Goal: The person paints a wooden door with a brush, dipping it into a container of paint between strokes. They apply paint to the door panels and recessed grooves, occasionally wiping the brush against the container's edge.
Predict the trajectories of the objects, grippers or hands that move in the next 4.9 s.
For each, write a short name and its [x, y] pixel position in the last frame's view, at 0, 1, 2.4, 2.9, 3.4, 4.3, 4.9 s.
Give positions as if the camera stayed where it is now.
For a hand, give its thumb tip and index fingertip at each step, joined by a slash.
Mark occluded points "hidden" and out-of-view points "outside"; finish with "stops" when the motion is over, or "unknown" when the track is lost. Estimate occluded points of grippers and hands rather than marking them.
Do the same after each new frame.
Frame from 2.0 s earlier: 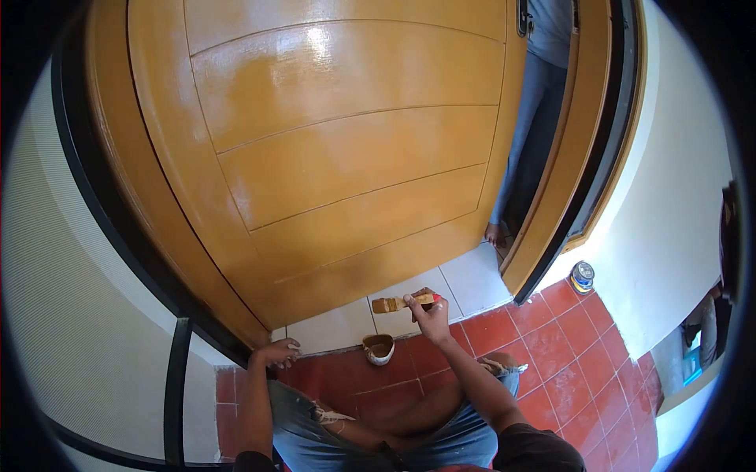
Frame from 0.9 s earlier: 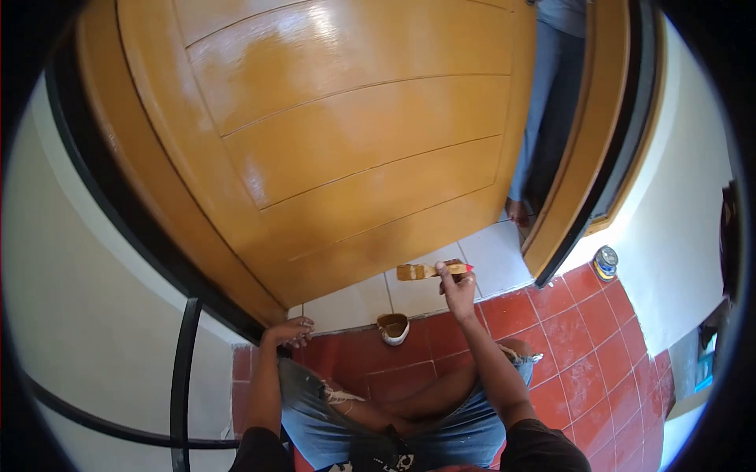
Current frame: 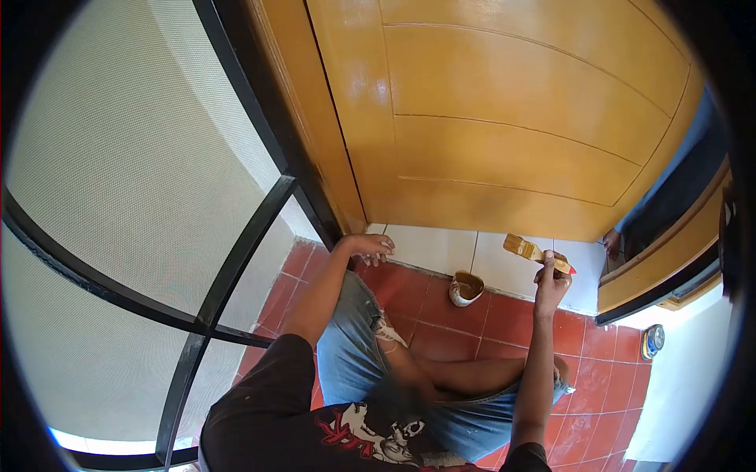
wooden paintbrush with red tip: [539, 255] [480, 279] [476, 284] [478, 281] [473, 282] [488, 280] [483, 278]
right hand: [550, 253]/[546, 254] [476, 278]/[486, 277] [477, 283]/[477, 278] [480, 282]/[483, 278] [477, 284]/[479, 277] [491, 284]/[494, 275] [485, 282]/[489, 276]

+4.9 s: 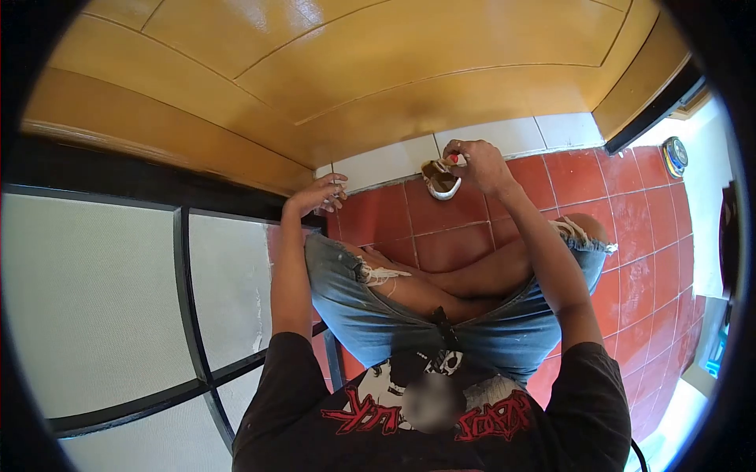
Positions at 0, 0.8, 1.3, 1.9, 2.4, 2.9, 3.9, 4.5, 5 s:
wooden paintbrush with red tip: [448, 163] [450, 166] [458, 157] [468, 151] [464, 155] [472, 150] [359, 152] [324, 137] [350, 130]
left hand: [345, 188]/[346, 183] [342, 190]/[346, 182] [344, 188]/[348, 183] [337, 183]/[343, 175] [283, 119]/[268, 111] [273, 137]/[244, 127] [230, 167]/[217, 156] [219, 178]/[217, 159] [219, 182]/[219, 162]
right hand: [452, 166]/[452, 157] [444, 163]/[458, 161] [452, 144]/[464, 145] [469, 147]/[470, 148] [466, 149]/[467, 149] [473, 144]/[474, 147] [356, 153]/[361, 147] [322, 143]/[325, 137] [341, 134]/[346, 127]

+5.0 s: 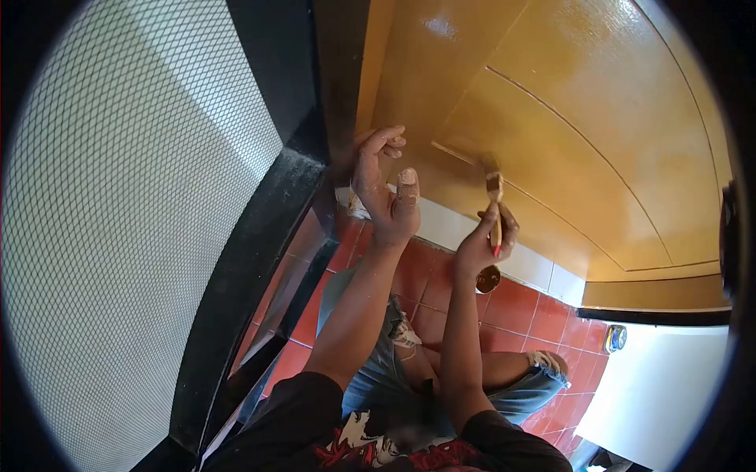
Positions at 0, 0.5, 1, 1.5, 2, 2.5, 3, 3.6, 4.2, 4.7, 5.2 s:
wooden paintbrush with red tip: [495, 210] [506, 221] [532, 241] [492, 207] [460, 190] [512, 217] [538, 230] [534, 279] [540, 289] [593, 325] [552, 276]
left hand: [408, 170]/[396, 128] [405, 162]/[399, 128] [403, 161]/[403, 130] [400, 156]/[403, 128] [410, 156]/[410, 130] [400, 156]/[405, 127] [403, 156]/[406, 130] [424, 162]/[433, 137] [436, 158]/[447, 144] [462, 216]/[459, 204] [434, 216]/[427, 203]
right hand: [484, 206]/[492, 204] [500, 222]/[503, 222] [531, 242]/[530, 244] [483, 204]/[488, 210] [458, 200]/[465, 199] [509, 217]/[508, 221] [536, 233]/[535, 235] [539, 280]/[541, 278] [542, 294]/[539, 293] [592, 326]/[593, 320] [549, 281]/[556, 274]

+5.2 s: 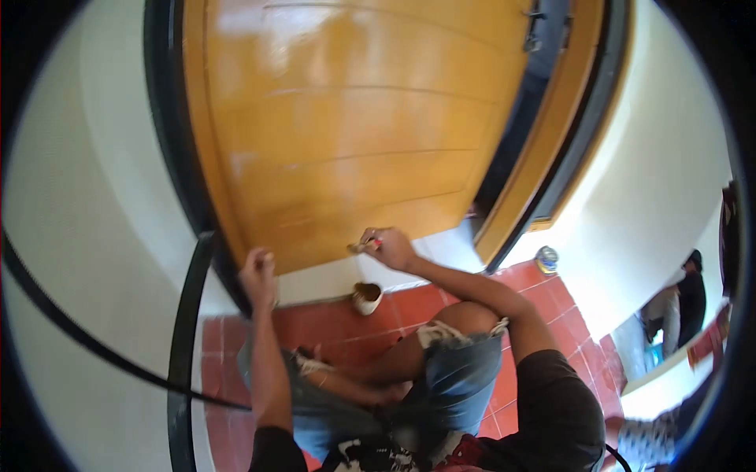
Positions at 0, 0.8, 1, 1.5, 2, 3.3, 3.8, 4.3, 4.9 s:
wooden paintbrush with red tip: [364, 245] [374, 265] [371, 266] [366, 272] [376, 260] [387, 248] [376, 268] [370, 292] [373, 281]
left hand: [269, 254]/[266, 253] [261, 251]/[263, 249] [265, 252]/[266, 250] [265, 250]/[266, 249] [265, 254]/[266, 251] [275, 246]/[277, 241] [269, 250]/[270, 244] stops
right hand: [363, 249]/[367, 243] [373, 264]/[376, 263] [369, 266]/[371, 265] [367, 273]/[369, 272] [372, 260]/[377, 262] [387, 246]/[389, 246] [376, 266]/[377, 254] [372, 294]/[373, 297] [368, 284]/[374, 279]

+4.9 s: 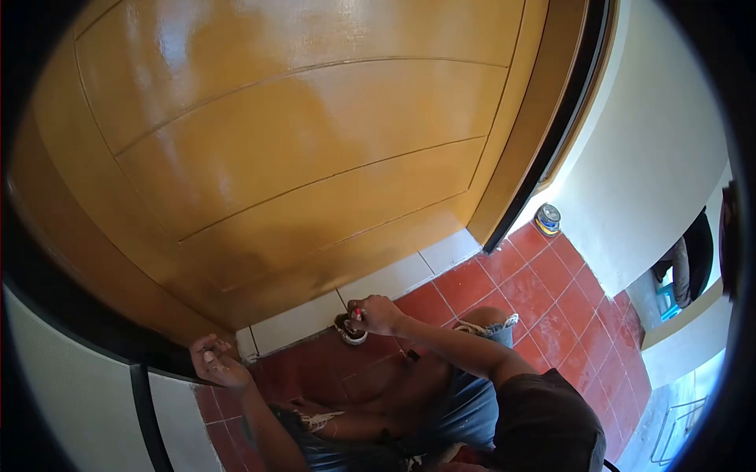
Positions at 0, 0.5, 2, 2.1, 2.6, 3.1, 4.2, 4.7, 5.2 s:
wooden paintbrush with red tip: [354, 317] [356, 321] [356, 315] [356, 315] [353, 320] [355, 313] [368, 303] stops
left hand: [204, 353]/[208, 338] [219, 352]/[225, 339] [190, 346]/[207, 336] stops
right hand: [350, 324]/[356, 314] [352, 322]/[362, 313] [355, 318]/[354, 310] [356, 316]/[356, 309] [345, 322]/[352, 319] [354, 312]/[354, 307] [365, 301]/[371, 298] stops

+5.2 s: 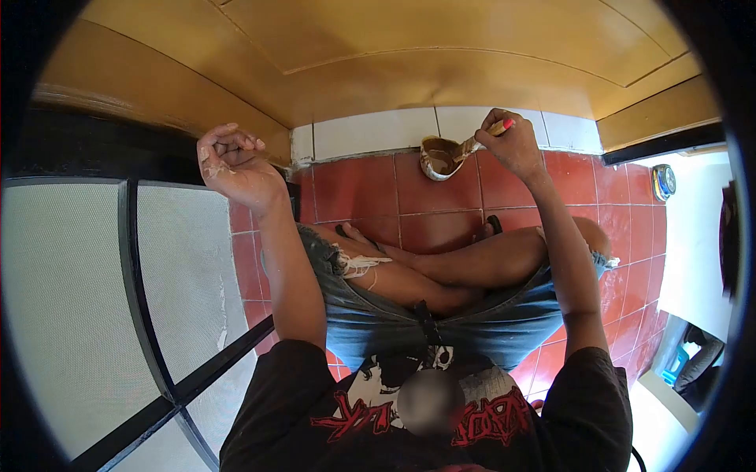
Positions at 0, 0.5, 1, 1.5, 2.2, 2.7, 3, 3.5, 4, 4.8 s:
wooden paintbrush with red tip: [482, 139] [479, 141] [462, 124] [307, 88] [319, 84] [346, 81] [485, 79] [437, 71] [314, 92] [389, 84]
left hand: [198, 153]/[229, 130] [201, 152]/[225, 131] [186, 161]/[211, 140] [193, 159]/[221, 139] [196, 161]/[223, 140] [194, 163]/[219, 140] [204, 155]/[232, 136] [196, 164]/[220, 139] stops
right hand: [481, 134]/[488, 135] [478, 133]/[485, 135] [463, 121]/[470, 113] [305, 94]/[310, 85] [319, 85]/[325, 79] [341, 87]/[350, 78] [480, 84]/[485, 80] [432, 70]/[439, 66] [318, 98]/[325, 91] [382, 91]/[391, 88]

